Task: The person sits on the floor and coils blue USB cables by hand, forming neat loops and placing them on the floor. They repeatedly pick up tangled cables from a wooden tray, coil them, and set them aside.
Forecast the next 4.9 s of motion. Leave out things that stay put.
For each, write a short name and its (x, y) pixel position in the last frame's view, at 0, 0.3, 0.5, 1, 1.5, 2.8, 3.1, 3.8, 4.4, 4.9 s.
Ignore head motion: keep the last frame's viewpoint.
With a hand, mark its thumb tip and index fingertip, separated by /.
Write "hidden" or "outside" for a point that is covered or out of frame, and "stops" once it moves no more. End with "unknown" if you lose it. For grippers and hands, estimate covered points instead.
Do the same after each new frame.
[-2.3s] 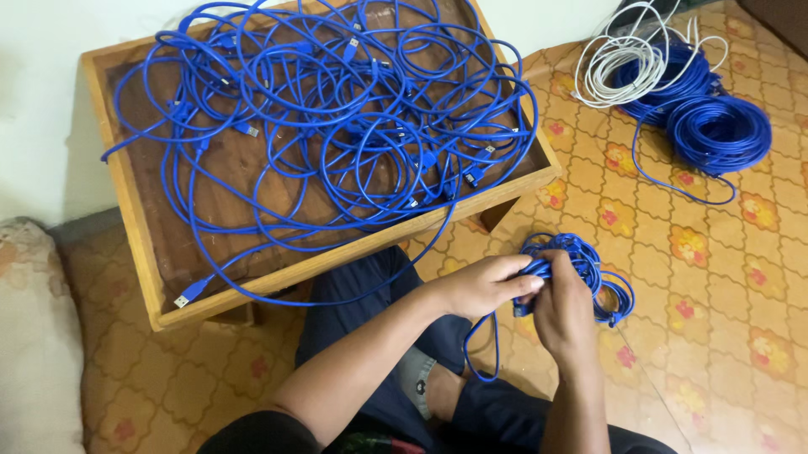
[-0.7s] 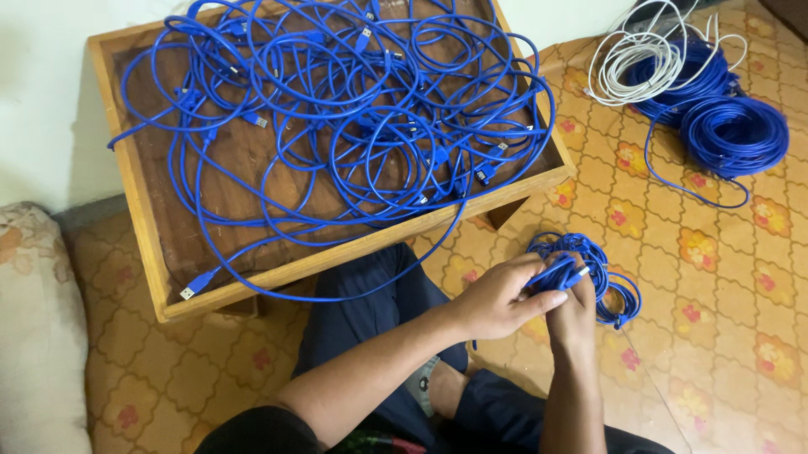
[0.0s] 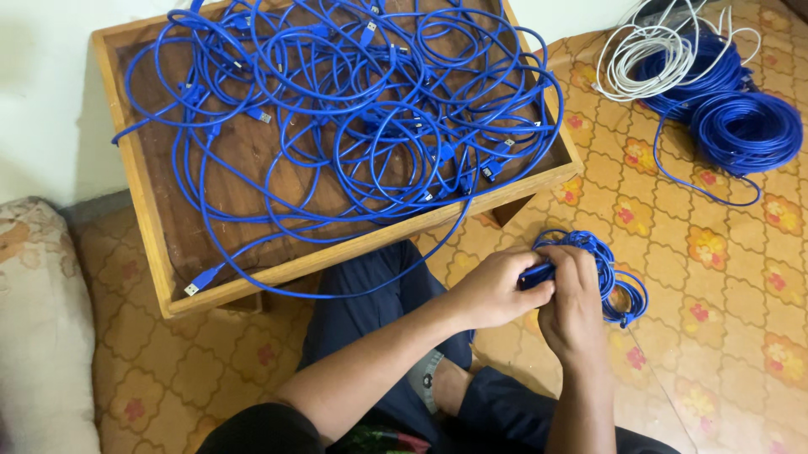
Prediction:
blue USB cable: (538, 274) (554, 276) (552, 278) (547, 272) (560, 286) (563, 287) (560, 278) (544, 277) (542, 262) (540, 264)
left hand: (553, 290)/(544, 276) (563, 299)/(553, 288) (563, 317)/(559, 298) (541, 291)/(552, 281) (552, 304)/(555, 318) (549, 261)/(533, 246) (567, 307)/(550, 268) (559, 298)/(542, 259) (543, 275)/(524, 242) (542, 280)/(530, 243)
right hand: (553, 284)/(544, 249) (566, 285)/(563, 257) (557, 276)/(557, 256) (555, 291)/(555, 246) (566, 283)/(559, 269) (577, 278)/(569, 261) (567, 275)/(571, 263) (553, 270)/(554, 262) (543, 269)/(563, 248) (539, 272)/(550, 247)

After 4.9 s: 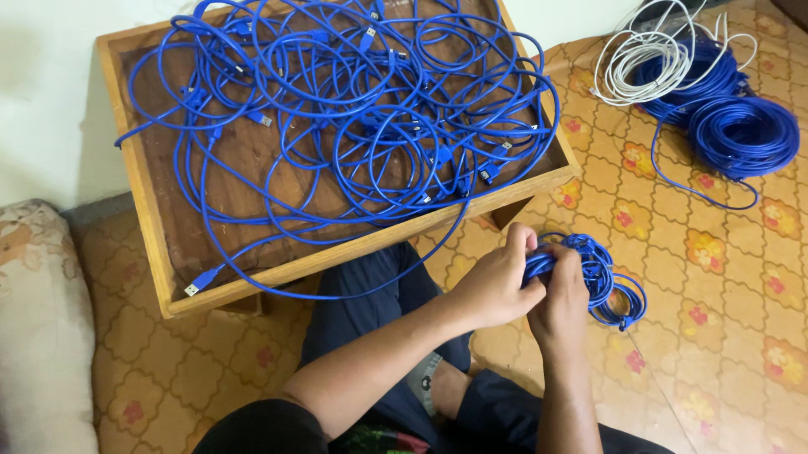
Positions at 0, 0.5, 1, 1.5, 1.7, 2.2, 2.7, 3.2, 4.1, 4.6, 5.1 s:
blue USB cable: (539, 264) (545, 261) (535, 267) (550, 270) (546, 269) (534, 271) (539, 278) (528, 283) (548, 269) (535, 267) (520, 268)
left hand: (541, 280)/(529, 243) (535, 273)/(534, 246) (540, 279)/(526, 245) (557, 284)/(555, 298) (552, 280)/(549, 293) (543, 284)/(531, 295) (547, 309)/(552, 301) (536, 295)/(519, 303) (522, 272)/(515, 257) (530, 289)/(517, 260) (516, 270)/(505, 244)
right hand: (538, 272)/(549, 248) (552, 263)/(565, 247) (545, 270)/(548, 251) (555, 270)/(557, 255) (548, 271)/(549, 255) (538, 287)/(531, 247) (550, 274)/(545, 262) (533, 288)/(531, 263) (562, 264)/(558, 257) (554, 269)/(555, 259) (537, 264)/(544, 259)

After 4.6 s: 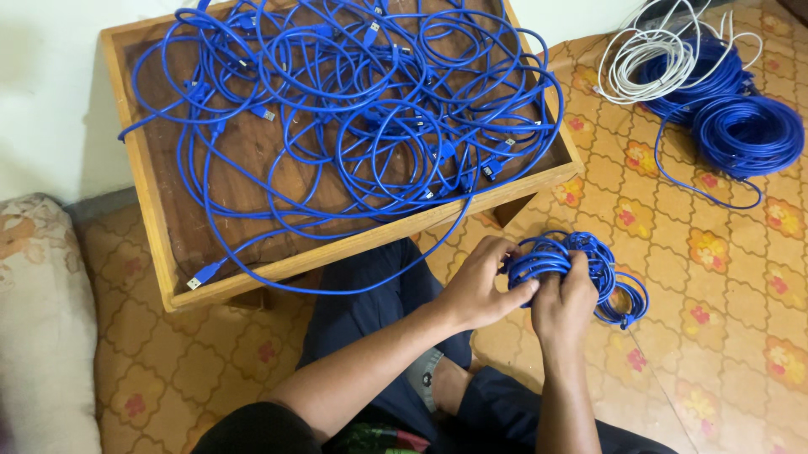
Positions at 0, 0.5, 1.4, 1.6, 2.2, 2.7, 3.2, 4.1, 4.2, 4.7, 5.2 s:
blue USB cable: (538, 266) (522, 266) (514, 260) (517, 260) (518, 263) (515, 255) (512, 242) (510, 233) (510, 232) (511, 234) (517, 242)
left hand: (533, 288)/(519, 259) (519, 269)/(507, 242) (513, 258)/(509, 243) (517, 259)/(505, 242) (520, 261)/(514, 247) (519, 250)/(510, 252) (511, 242)/(517, 237) (504, 231)/(509, 236) (501, 233)/(509, 233) (499, 227)/(508, 220) (493, 219)/(516, 229)
right hand: (556, 268)/(558, 258) (540, 262)/(546, 258) (526, 258)/(535, 252) (526, 257)/(535, 248) (530, 262)/(530, 247) (523, 266)/(540, 227) (531, 258)/(556, 253) (496, 277)/(528, 233) (502, 275)/(517, 241) (497, 279)/(501, 255) (524, 262)/(557, 227)

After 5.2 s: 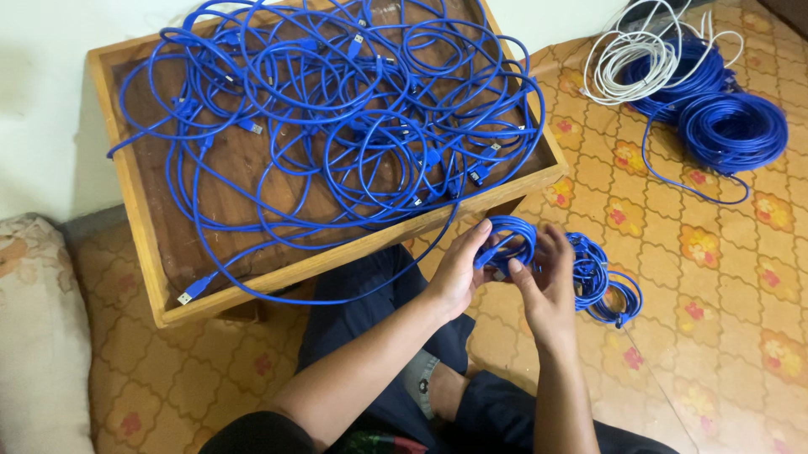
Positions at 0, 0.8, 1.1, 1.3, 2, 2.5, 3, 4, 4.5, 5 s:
blue USB cable: (506, 245) (511, 250) (514, 250) (515, 249) (547, 252) (599, 273) (625, 302) (604, 293) stops
left hand: (481, 223)/(505, 232) (515, 250)/(507, 241) (505, 249)/(508, 227) (504, 246)/(512, 250) (527, 238)/(528, 241) (595, 259)/(588, 254) (637, 283)/(627, 278) (559, 246)/(562, 237) (334, 136)/(333, 122) (284, 138)/(275, 122)
right hand: (514, 264)/(545, 228) (521, 258)/(531, 239) (526, 261)/(531, 238) (531, 257)/(532, 235) (563, 260)/(573, 250) (617, 284)/(624, 287) (640, 314)/(642, 320) (609, 261)/(618, 247) (408, 153)/(396, 138) (314, 111)/(307, 103)

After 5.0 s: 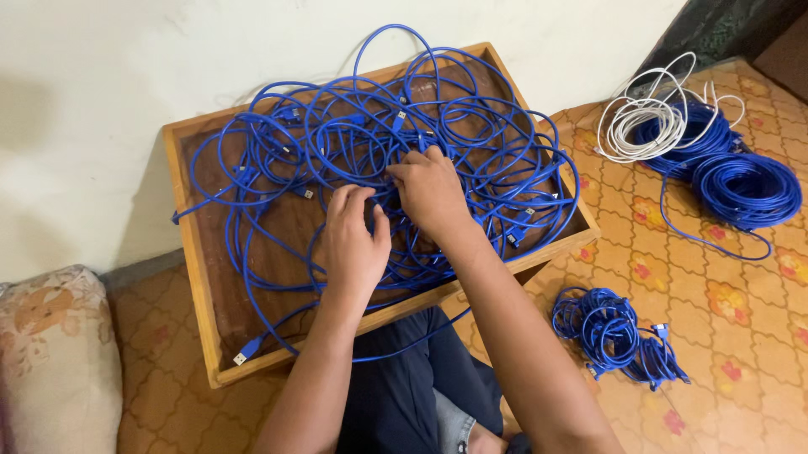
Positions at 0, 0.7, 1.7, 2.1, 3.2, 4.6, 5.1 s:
blue USB cable: (357, 136) (423, 167) (673, 343) (598, 358) (596, 354) (600, 348) (592, 340)
left hand: (378, 207)/(370, 192) (367, 169)/(389, 161) (614, 338)/(639, 344) (578, 298)/(583, 327) (554, 276)/(580, 319) (586, 305)/(588, 302) (590, 330)/(585, 325)
right hand: (397, 178)/(390, 171) (453, 236)/(454, 224) (735, 307)/(676, 269) (598, 345)/(570, 324) (598, 343)/(576, 301) (597, 331)/(604, 314) (619, 308)/(630, 299)

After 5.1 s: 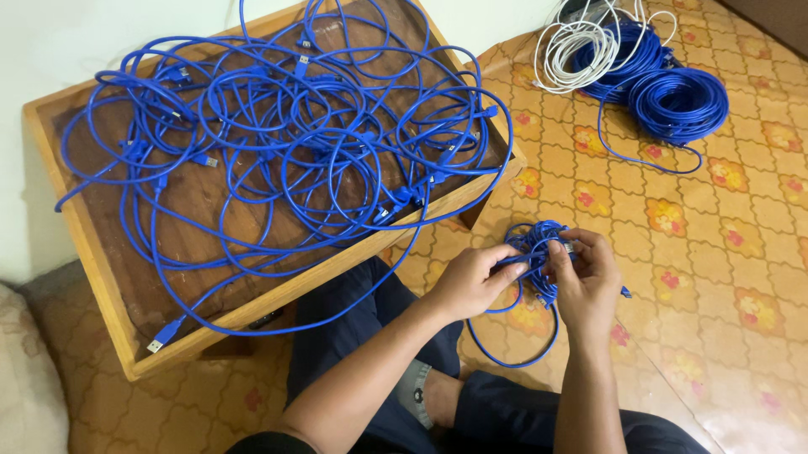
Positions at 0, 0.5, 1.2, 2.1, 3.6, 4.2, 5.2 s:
blue USB cable: (518, 277) (507, 272) (508, 269) (508, 270) (515, 258) (512, 258) (511, 265)
left hand: (524, 269)/(521, 265) (527, 261)/(515, 259) (519, 258)/(519, 263) (522, 251)/(516, 268) (495, 227)/(497, 247) (499, 225)/(497, 235) (510, 238)/(509, 267)
right hand: (553, 244)/(563, 234) (525, 261)/(522, 241) (528, 255)/(524, 252) (522, 250)/(520, 242) (528, 250)/(538, 237) (506, 267)/(526, 228) (522, 248)/(516, 243)

